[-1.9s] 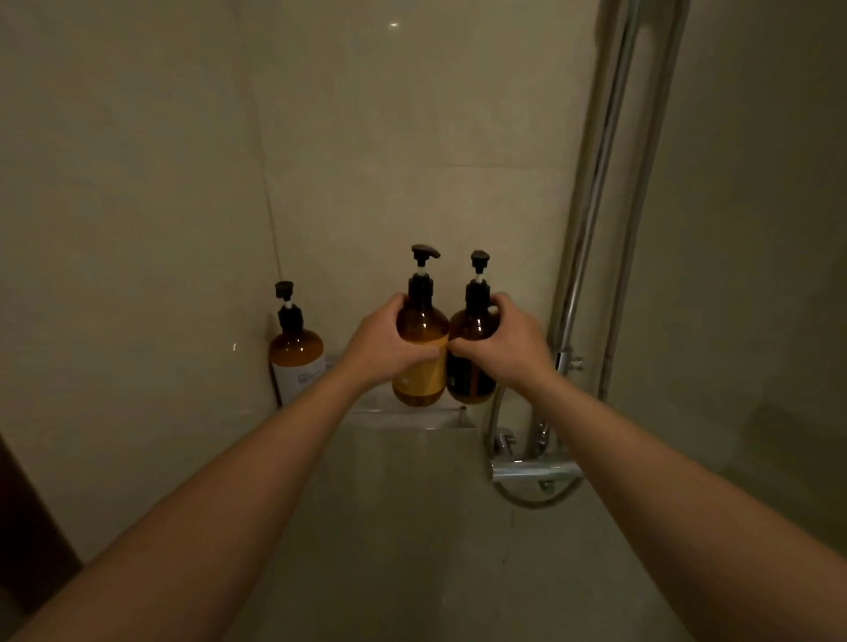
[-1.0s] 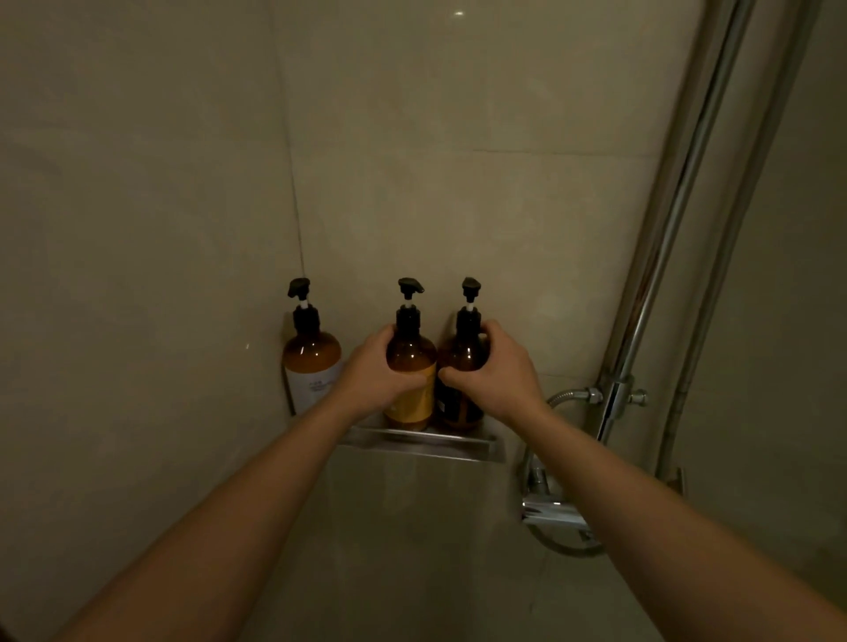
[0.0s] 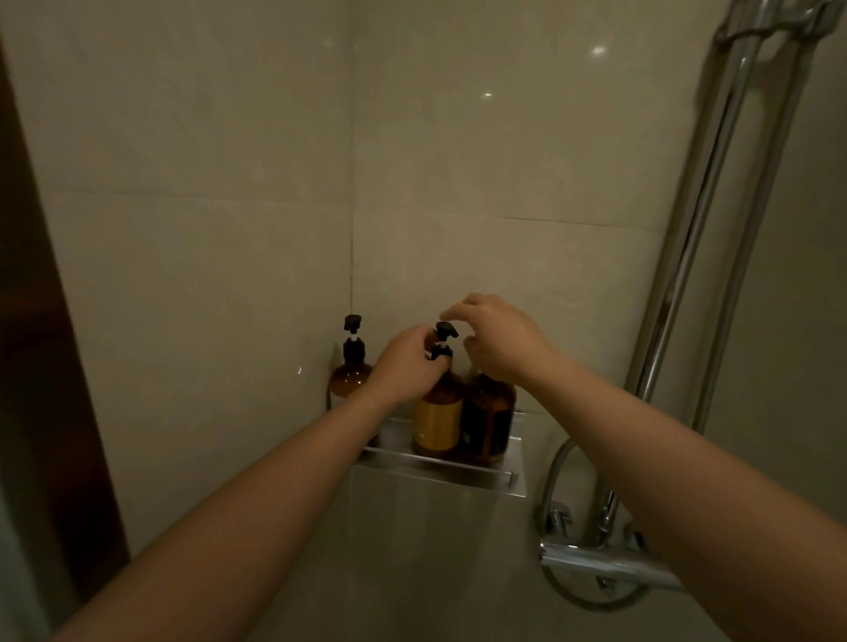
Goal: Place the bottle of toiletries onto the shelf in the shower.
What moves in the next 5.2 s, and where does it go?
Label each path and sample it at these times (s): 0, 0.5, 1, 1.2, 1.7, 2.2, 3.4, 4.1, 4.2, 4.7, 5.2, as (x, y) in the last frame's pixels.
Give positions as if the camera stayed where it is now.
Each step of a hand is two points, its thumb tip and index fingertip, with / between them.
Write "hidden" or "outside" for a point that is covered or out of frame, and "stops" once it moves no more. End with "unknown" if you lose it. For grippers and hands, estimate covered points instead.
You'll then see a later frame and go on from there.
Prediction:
amber pump bottle with yellow label: (439, 401) (430, 400) (407, 397) stops
left hand: (450, 355)/(444, 335) (437, 349)/(436, 335) (416, 349)/(412, 340) (414, 348)/(408, 339) (407, 371)/(404, 352) (415, 382)/(403, 344) (371, 406)/(400, 364) (411, 341)/(426, 306) (416, 341)/(429, 316) (466, 360)/(476, 337) (492, 395)/(494, 356)
right hand: (475, 335)/(441, 309) (448, 353)/(440, 316) (424, 377)/(429, 378) (420, 382)/(428, 384) (395, 397)/(409, 376) (395, 403)/(419, 357) (395, 403)/(410, 360) (393, 398)/(410, 360) (393, 396)/(409, 360) (465, 373)/(464, 351) (486, 414)/(507, 378)

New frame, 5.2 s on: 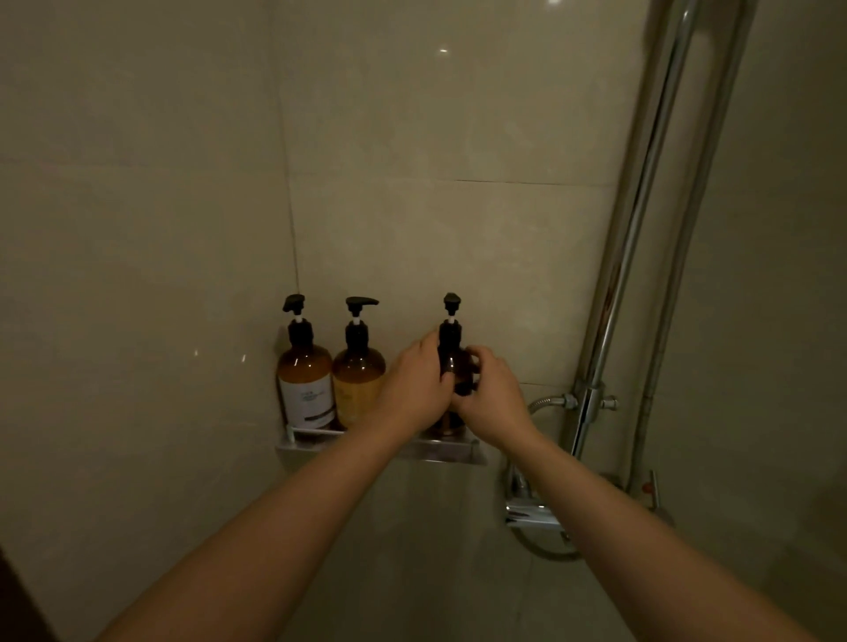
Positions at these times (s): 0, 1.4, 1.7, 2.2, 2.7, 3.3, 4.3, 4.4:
amber pump bottle with black label: (450, 377) (422, 381) (418, 380) stops
left hand: (448, 369)/(448, 329) (391, 382)/(416, 355) (390, 382)/(415, 356) (388, 381)/(413, 356) (379, 380)/(410, 357) stops
right hand: (443, 389)/(464, 350) (412, 392)/(423, 351) (404, 389)/(417, 349) (401, 392)/(422, 345) (410, 388)/(425, 343) (394, 387)/(419, 342) (408, 390)/(417, 346) (408, 389)/(417, 346)

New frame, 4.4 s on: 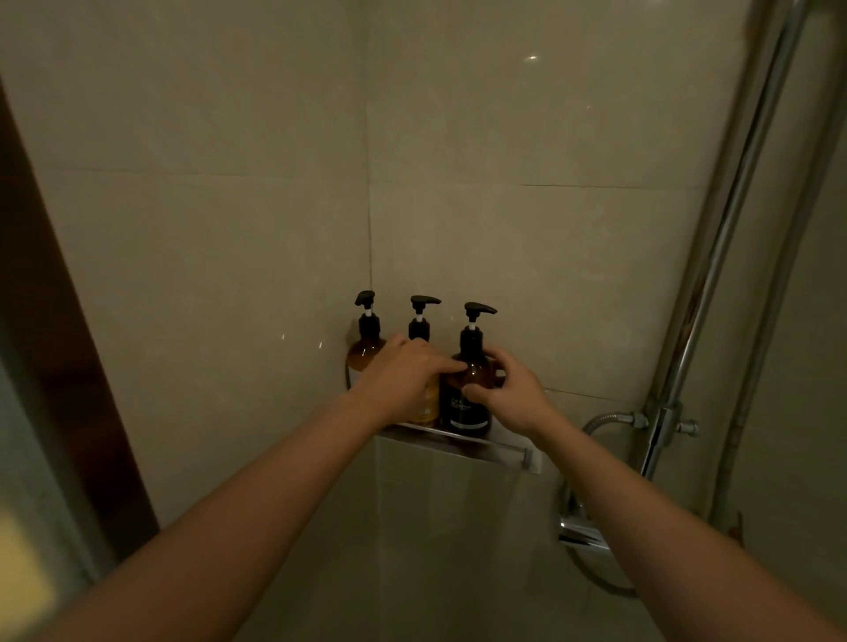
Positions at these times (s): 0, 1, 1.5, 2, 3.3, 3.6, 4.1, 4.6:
left hand: (432, 375)/(469, 355) (489, 318)/(498, 299) (479, 312)/(488, 310) (468, 318)/(483, 288) (409, 304)/(434, 300) (440, 309)/(435, 296) (421, 306)/(434, 285) (432, 321)/(439, 286)
right hand: (463, 387)/(476, 346) (456, 373)/(467, 347) (457, 375)/(468, 348) (458, 375)/(469, 347) (442, 314)/(450, 278) (440, 334)/(459, 290) (439, 336)/(457, 291) (448, 347)/(469, 306)

